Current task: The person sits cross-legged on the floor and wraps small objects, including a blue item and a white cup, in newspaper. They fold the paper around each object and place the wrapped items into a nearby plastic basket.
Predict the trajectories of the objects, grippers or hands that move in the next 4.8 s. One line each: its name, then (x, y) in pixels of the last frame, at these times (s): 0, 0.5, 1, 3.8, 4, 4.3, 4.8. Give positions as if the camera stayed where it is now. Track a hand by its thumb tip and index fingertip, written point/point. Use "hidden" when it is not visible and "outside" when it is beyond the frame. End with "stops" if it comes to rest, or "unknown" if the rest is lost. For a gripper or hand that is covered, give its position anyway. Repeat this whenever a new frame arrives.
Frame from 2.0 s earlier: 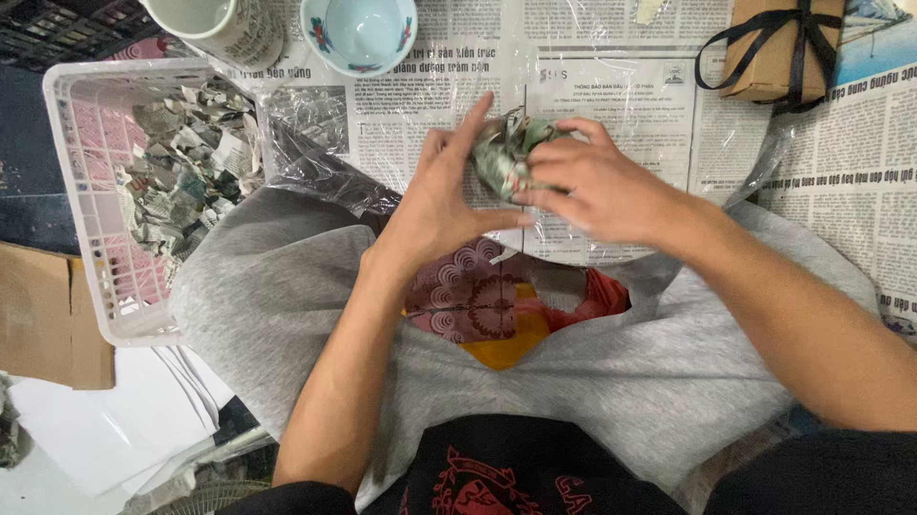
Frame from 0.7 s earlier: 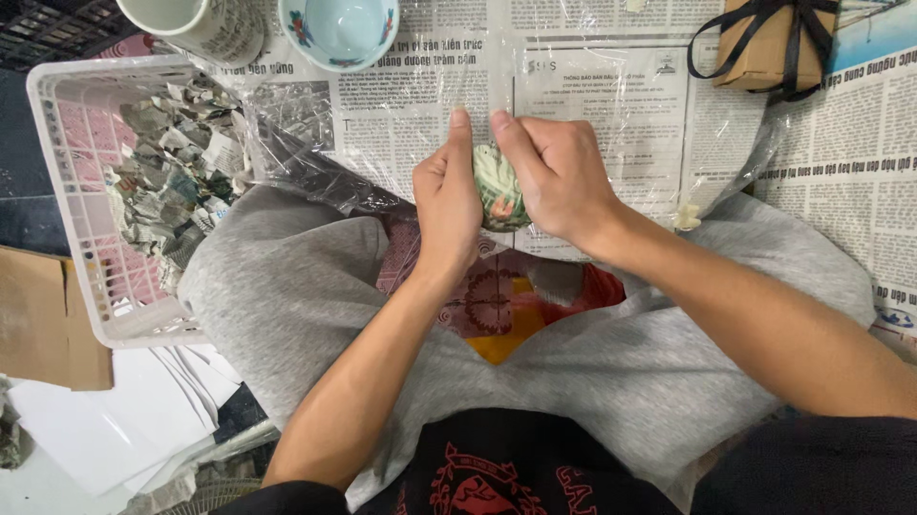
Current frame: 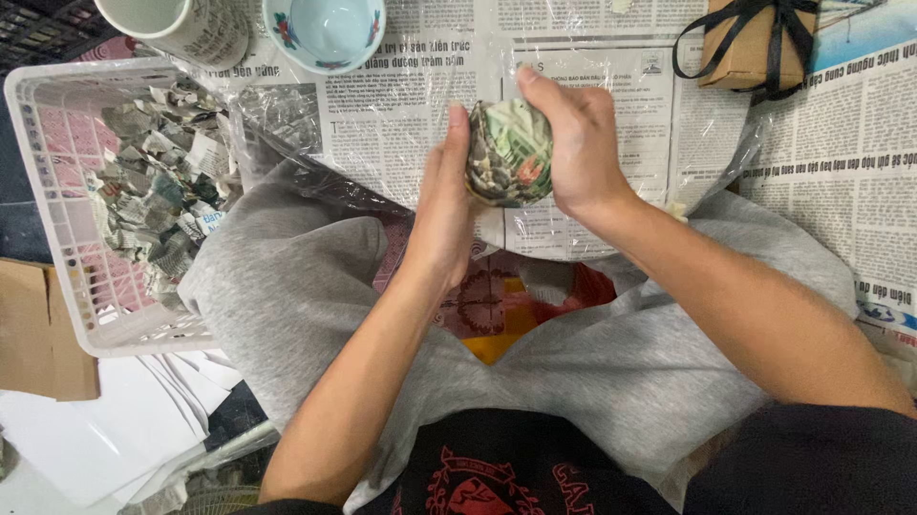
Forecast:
round bundle wrapped in green-printed newspaper: (509, 153) (483, 154) (478, 160) hidden hidden hidden hidden
left hand: (452, 118)/(486, 139) (453, 123)/(474, 124) (466, 122)/(464, 156) (514, 115)/(498, 57) (305, 125)/(287, 81) (300, 138)/(261, 95) (569, 159)/(568, 109)
right hand: (530, 80)/(522, 143) (510, 98)/(530, 152) (523, 101)/(496, 112) (409, 12)/outside (410, 96)/(406, 80) (532, 106)/(537, 71) outside

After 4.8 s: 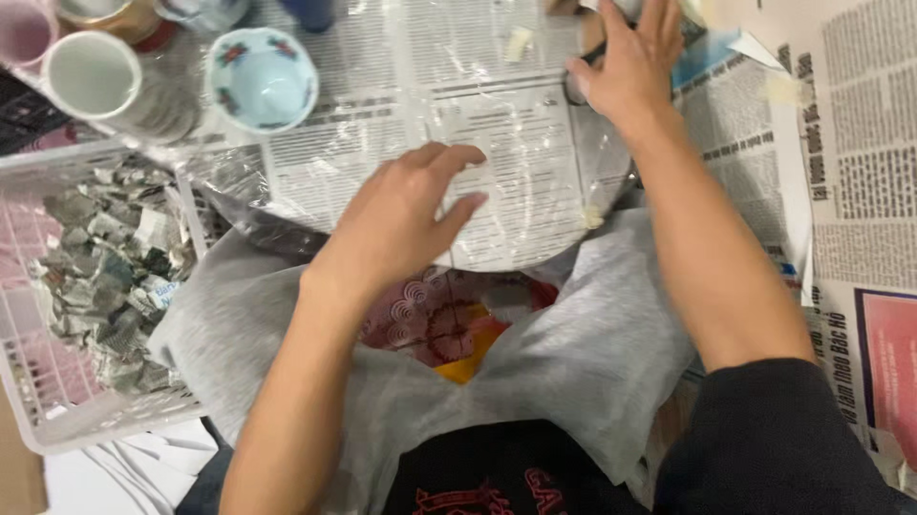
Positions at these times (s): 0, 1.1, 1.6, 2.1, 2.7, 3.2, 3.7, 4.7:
newspaper sheet with blue headline: (616, 9) (440, 67) (467, 96) (497, 69) (477, 89) (456, 90) (456, 115) (467, 127)
left hand: (474, 196)/(470, 155) (418, 105)/(406, 61) (447, 137)/(433, 91) (438, 134)/(391, 45) (392, 86)/(436, 105) (434, 127)/(411, 53) (440, 134)/(376, 45) (389, 171)/(355, 78)
right hand: (576, 65)/(604, 2) (483, 200)/(466, 137) (480, 175)/(508, 90) (557, 75)/(564, 53) (551, 95)/(553, 68) (542, 118)/(531, 95) (449, 200)/(463, 89) (552, 75)/(581, 3)

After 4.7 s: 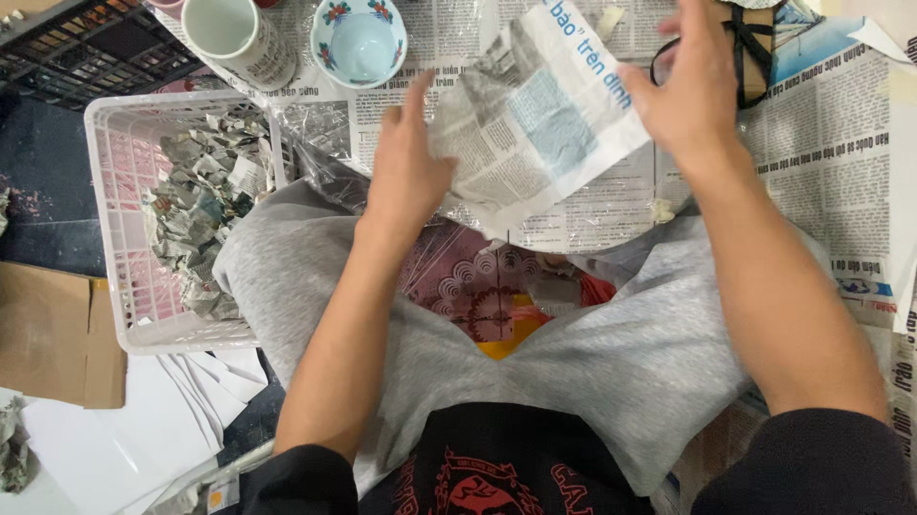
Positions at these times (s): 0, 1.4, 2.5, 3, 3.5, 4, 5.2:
newspaper sheet with blue headline: (533, 122) (517, 151) (559, 138) (517, 122) (499, 121) (497, 121) (522, 109)
small dark blue cup: hidden (508, 11) (511, 176) (519, 163) (518, 164) (518, 164) (508, 155)
left hand: (455, 163)/(432, 73) (442, 178)/(427, 176) (462, 200)/(465, 118) (492, 208)/(477, 154) (498, 203)/(484, 173) (500, 190)/(484, 191) (490, 177)/(489, 187)
right hand: (622, 73)/(657, 0) (500, 53)/outside (492, 208)/(527, 150) (496, 191)/(509, 133) (543, 205)/(588, 155) (573, 192)/(562, 169) (542, 148)/(543, 134)

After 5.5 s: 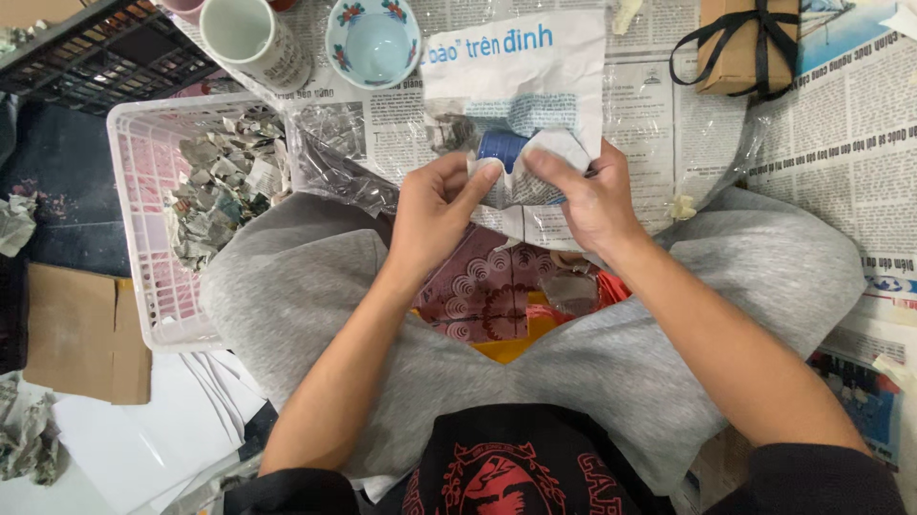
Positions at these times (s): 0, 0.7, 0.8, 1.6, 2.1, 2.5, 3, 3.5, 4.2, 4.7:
newspaper sheet with blue headline: (513, 103) (589, 71) (577, 73) (535, 89) (552, 89) (550, 92) (554, 91) (544, 106) (543, 120) (543, 146)
small dark blue cup: (509, 149) (552, 96) (544, 100) (519, 131) (527, 128) (524, 138) (536, 132) (506, 115) hidden hidden
left hand: (494, 169)/(491, 167) (502, 190)/(493, 161) (500, 183)/(501, 165) (494, 175)/(475, 140) (500, 165)/(480, 134) (511, 182)/(478, 139) (519, 193)/(510, 169) (498, 158)/(512, 155) (479, 148)/(408, 87) (467, 141)/(481, 144)
right hand: (540, 159)/(541, 142) (616, 106)/(602, 103) (609, 109)/(595, 108) (580, 126)/(569, 127) (588, 123)/(575, 124) (591, 127)/(580, 126) (597, 122)/(580, 123) (535, 177)/(547, 121) (562, 149)/(569, 110) (549, 160)/(560, 118)

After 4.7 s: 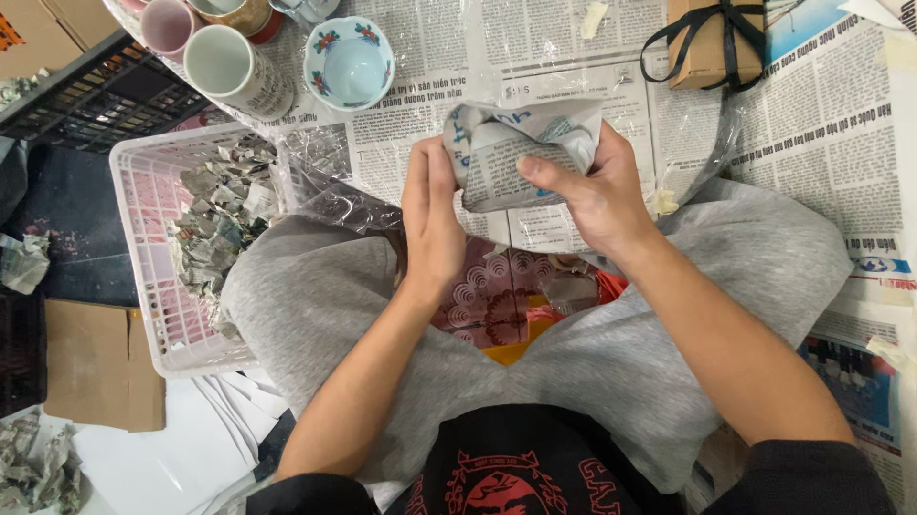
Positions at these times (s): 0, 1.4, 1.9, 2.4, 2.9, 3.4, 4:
newspaper sheet with blue headline: (521, 153) (514, 193) (512, 194) (508, 199) (491, 166) (504, 187) (508, 165)
left hand: (448, 153)/(463, 155) (465, 201)/(518, 172) (464, 209)/(509, 141) (464, 194)/(497, 159) (461, 170)/(468, 105) (462, 170)/(470, 144) (489, 148)/(492, 128)
right hand: (527, 165)/(536, 125) (547, 169)/(519, 147) (539, 153)/(529, 140) (540, 157)/(523, 141) (485, 229)/(503, 131) (507, 243)/(508, 146) (495, 214)/(525, 130)

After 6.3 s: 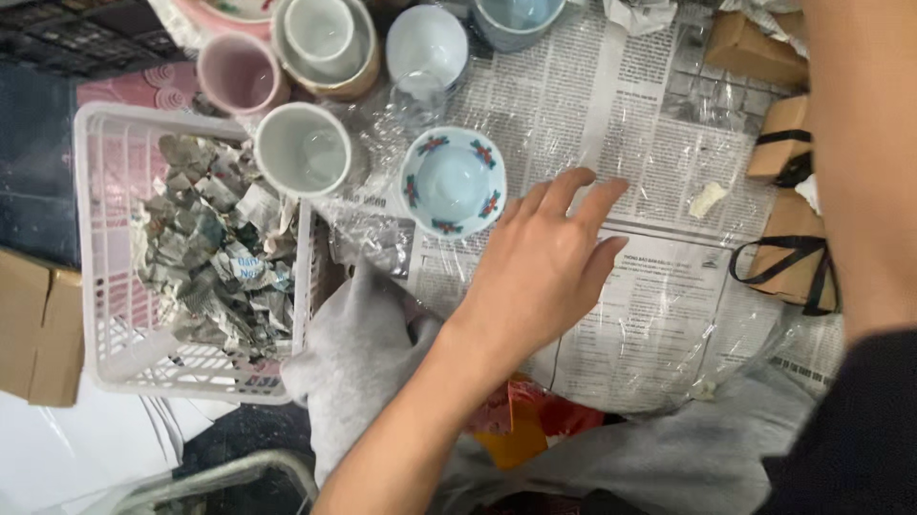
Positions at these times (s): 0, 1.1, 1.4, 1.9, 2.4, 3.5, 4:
crumpled grey newspaper scrap: hidden (221, 209) (221, 209) (247, 182) (253, 185) (301, 198) (301, 198)
crumpled newspaper with red print: hidden hidden hidden hidden hidden (295, 504) (712, 437)
left hand: (619, 246)/(620, 183) (301, 315)/(292, 301) (300, 207)/(293, 193) (280, 169)/(278, 171) (274, 204)/(286, 197) outside/(202, 478) (584, 440)/(598, 407)

